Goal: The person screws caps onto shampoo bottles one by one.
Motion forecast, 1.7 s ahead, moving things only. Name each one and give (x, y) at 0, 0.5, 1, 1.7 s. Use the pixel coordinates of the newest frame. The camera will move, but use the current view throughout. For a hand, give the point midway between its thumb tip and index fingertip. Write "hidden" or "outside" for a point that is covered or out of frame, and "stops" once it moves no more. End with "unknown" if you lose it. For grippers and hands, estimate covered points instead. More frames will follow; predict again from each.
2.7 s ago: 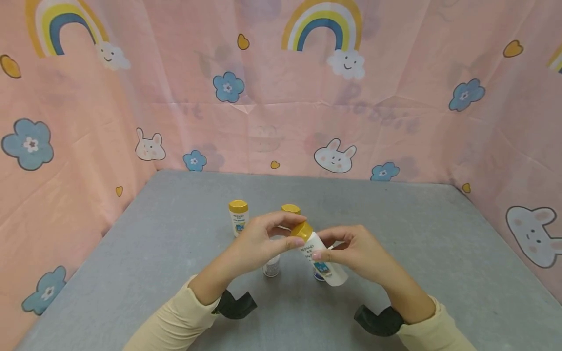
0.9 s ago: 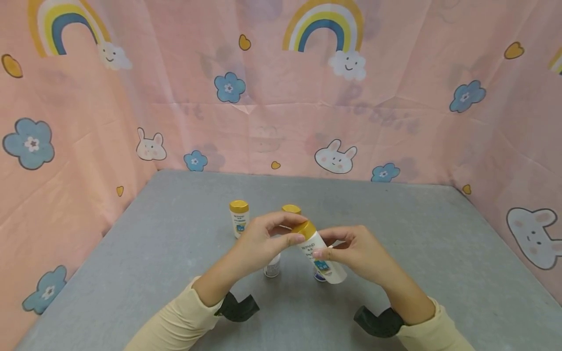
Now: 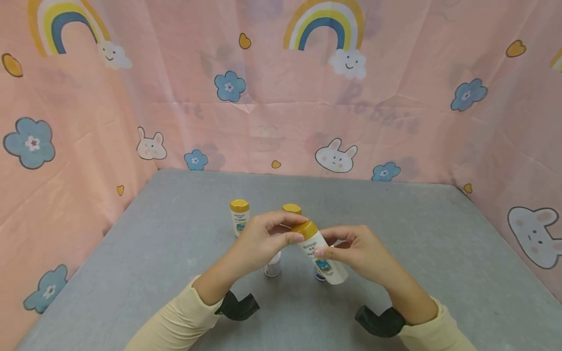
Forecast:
white shampoo bottle: (324, 258) (326, 264) (334, 250) (344, 223)
yellow bottle cap: (306, 230) (307, 233) (318, 221) (345, 202)
left hand: (313, 229) (315, 231) (324, 218) (350, 202)
right hand: (320, 245) (321, 249) (333, 235) (350, 211)

